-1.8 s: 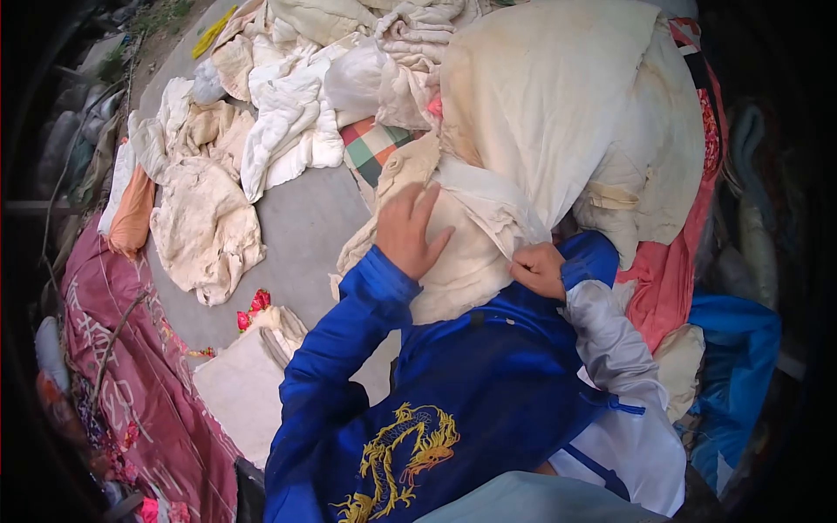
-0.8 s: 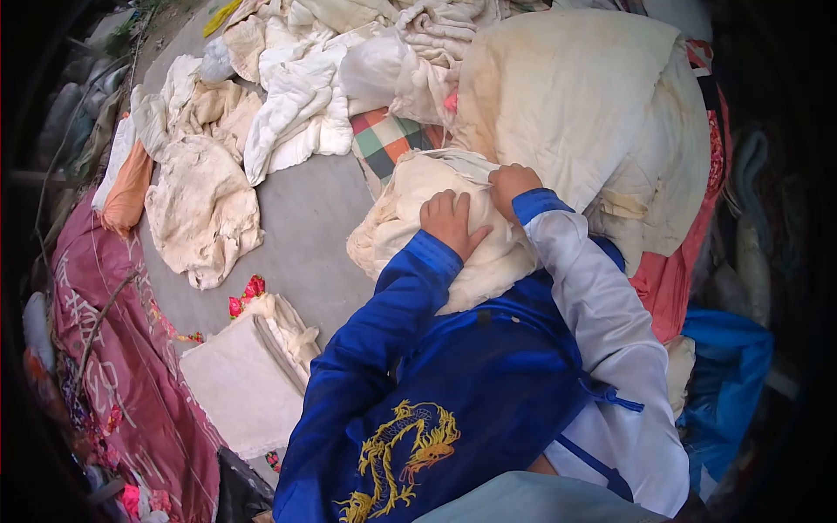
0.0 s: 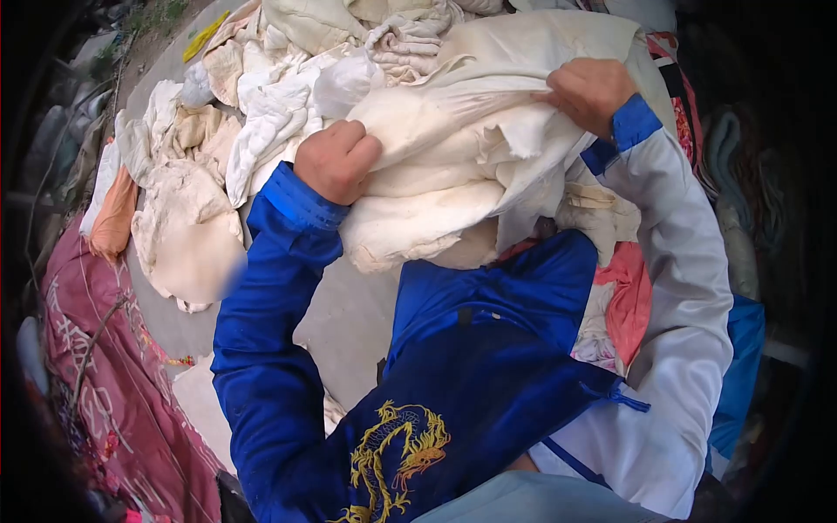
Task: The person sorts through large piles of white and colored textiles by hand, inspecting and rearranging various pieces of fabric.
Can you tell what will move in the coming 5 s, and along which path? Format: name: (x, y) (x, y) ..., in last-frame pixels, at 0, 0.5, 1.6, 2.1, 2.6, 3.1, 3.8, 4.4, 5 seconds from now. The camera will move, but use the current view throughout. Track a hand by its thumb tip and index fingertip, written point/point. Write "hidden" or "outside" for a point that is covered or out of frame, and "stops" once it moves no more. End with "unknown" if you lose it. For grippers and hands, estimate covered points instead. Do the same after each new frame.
large stained cream quilt: (523, 144) (516, 158) (543, 147) (533, 163) (531, 170) (524, 154) (559, 160) (526, 158) (533, 142)
white padding sheet: hidden (426, 177) (426, 177) (426, 177) (426, 177) (426, 177) (505, 160) (295, 166) (297, 165)
left hand: (368, 163)/(367, 158) (498, 298)/(493, 291) (467, 204)/(436, 178) (453, 289)/(429, 300) (444, 287)/(424, 298) (241, 225)/(239, 237) (476, 230)/(495, 206) (170, 162)/(175, 166) (144, 209)/(153, 199)
right hand: (540, 104)/(559, 98) (510, 233)/(513, 213) (522, 313)/(501, 306) (589, 259)/(589, 249) (481, 215)/(487, 208) (707, 83)/(693, 79) (521, 299)/(526, 292) (627, 290)/(631, 283) (479, 165)/(483, 135)

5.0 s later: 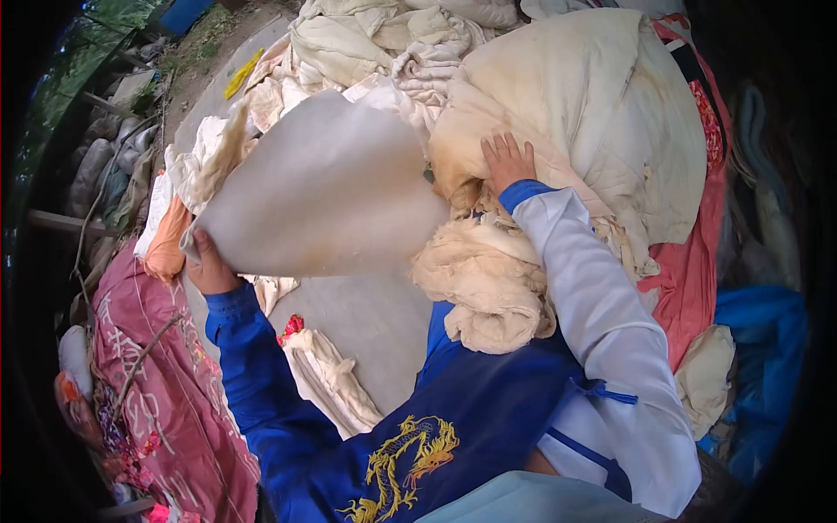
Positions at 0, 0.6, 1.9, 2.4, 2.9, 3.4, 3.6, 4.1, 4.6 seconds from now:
large stained cream quilt: (556, 150) (566, 159) (631, 175) (594, 158) (615, 155) (612, 138) (623, 128) (545, 139) (520, 163)
white padding sheet: (324, 194) (216, 327) (615, 466) outside outside outside outside hidden hidden
left hand: (195, 233)/(203, 224) (149, 304)/(132, 310) (508, 238)/(508, 217) (512, 254)/(510, 213) (409, 157)/(412, 151) (505, 303)/(520, 253) (485, 252)/(497, 224) (340, 183)/(311, 157) (466, 202)/(444, 193)
right hand: (497, 180)/(497, 151) (473, 209)/(474, 180) (616, 458)/(615, 461) (659, 380)/(657, 378) (646, 243)/(635, 245) (674, 218)/(666, 213) (727, 151)/(728, 144) (598, 280)/(601, 252) (577, 299)/(578, 272)

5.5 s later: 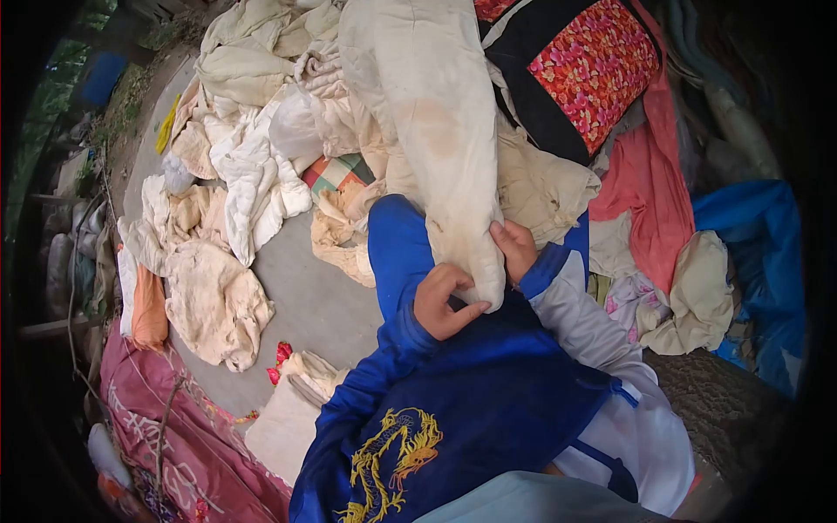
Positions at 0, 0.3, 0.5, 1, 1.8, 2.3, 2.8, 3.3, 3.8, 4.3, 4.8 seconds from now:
large stained cream quilt: (445, 150) (441, 136) (443, 105) (469, 87) (464, 97) (466, 108) (465, 110) (457, 101) (467, 105) (479, 104) (460, 98)
left hand: (484, 307)/(468, 285) (502, 286)/(478, 256) (517, 236)/(510, 208) (521, 177)/(527, 184) (527, 204)/(525, 205) (500, 190)/(532, 194) (467, 153)/(522, 151) (480, 174)/(482, 210) (473, 183)/(479, 215) (477, 164)/(495, 185) (349, 70)/(382, 71)
right hand: (494, 221)/(476, 225) (521, 155)/(498, 167) (553, 119)/(514, 119) (546, 190)/(561, 197) (529, 204)/(519, 203) (532, 192)/(520, 214) (558, 164)/(545, 186) (584, 149)/(584, 179) (556, 191)/(571, 202) (539, 216)/(526, 197) (571, 174)/(572, 160)

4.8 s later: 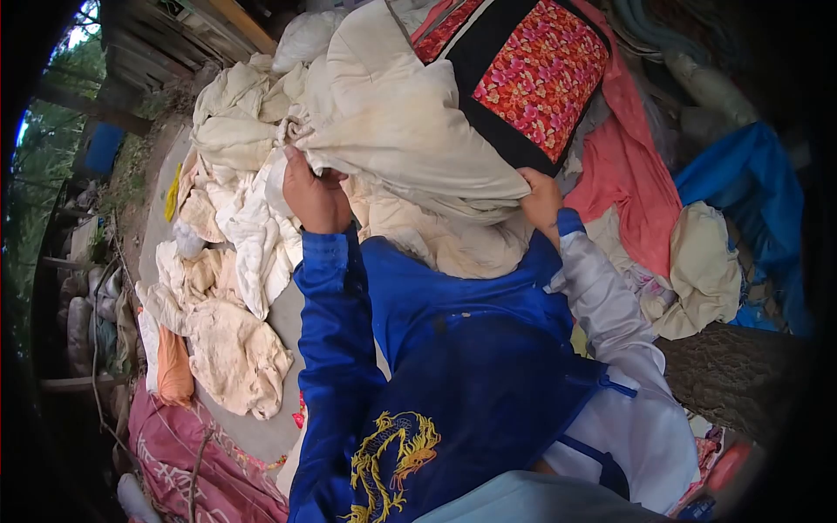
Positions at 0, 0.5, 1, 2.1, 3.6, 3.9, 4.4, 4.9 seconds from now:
large stained cream quilt: (399, 144) (400, 146) (424, 151) (440, 149) (399, 147) (415, 135) (415, 114) (391, 129)
left hand: (291, 150)/(318, 143) (470, 227)/(465, 247) (370, 200)/(387, 205) (319, 219)/(341, 214) (301, 104)/(296, 92) (331, 97)/(329, 85) (497, 160)/(494, 139) (388, 179)/(391, 183)
right hand: (512, 187)/(510, 173) (487, 174)/(485, 164) (552, 108)/(542, 102) (635, 78)/(630, 69) (488, 229)/(498, 224) (508, 183)/(504, 173) (530, 151)/(523, 154) (501, 130)/(499, 132)

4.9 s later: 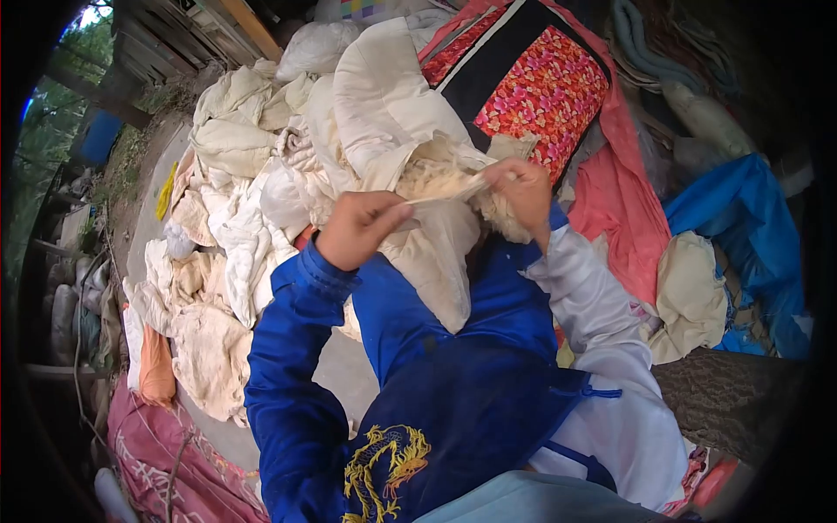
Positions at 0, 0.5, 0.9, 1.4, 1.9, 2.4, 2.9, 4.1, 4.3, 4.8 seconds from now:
large stained cream quilt: (399, 157) (350, 152) (311, 191) (344, 219) (332, 214) (335, 195) (337, 226) (350, 214) stops
long cream fabric strip: hidden (580, 175) (600, 262) (505, 275) (493, 251) (481, 212) (490, 294) (604, 281) (614, 258) (684, 215)
left hand: (394, 207)/(396, 210) (164, 201)/(170, 196) (171, 256)/(166, 261) (407, 302)/(398, 277) (392, 279)/(388, 247) (336, 257)/(335, 241) (363, 331)/(357, 306) (416, 253)/(408, 238) (477, 272)/(473, 247) (549, 254)/(551, 229)
right hand: (504, 164)/(501, 165) (717, 180)/(709, 177) (760, 257)/(757, 263) (563, 236)/(572, 222) (442, 270)/(440, 264) (550, 202)/(546, 193) (548, 300)/(544, 286) (663, 235)/(664, 241) (646, 219)/(643, 226) unknown

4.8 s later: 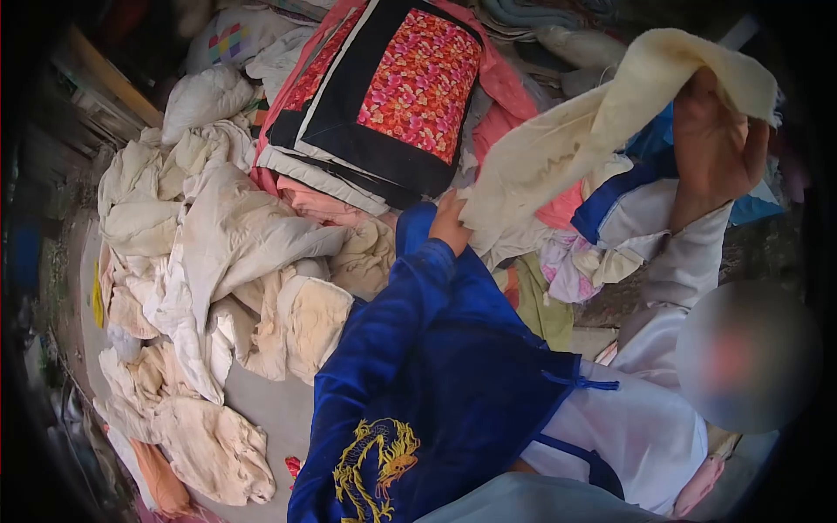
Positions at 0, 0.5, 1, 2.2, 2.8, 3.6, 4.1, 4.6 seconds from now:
large stained cream quilt: (262, 255) (262, 255) (262, 255) (245, 295) (250, 275) (236, 261) (235, 280) (250, 287)
long cream fabric strip: (588, 128) (502, 265) (704, 430) hidden hidden hidden hidden hidden
left hand: (469, 220)/(463, 196) (503, 272)/(511, 260) (328, 275)/(322, 258) (331, 341)/(302, 322) (264, 327)/(253, 325) (259, 302)/(258, 297) (213, 331)/(217, 336) (266, 347)/(269, 351)
right hand: (760, 131)/(735, 79) (488, 280)/(483, 258) (666, 355)/(668, 356) (340, 312)/(343, 315) (356, 315)/(366, 318) (337, 307)/(349, 304) (403, 294)/(410, 291) (341, 265)/(338, 248)

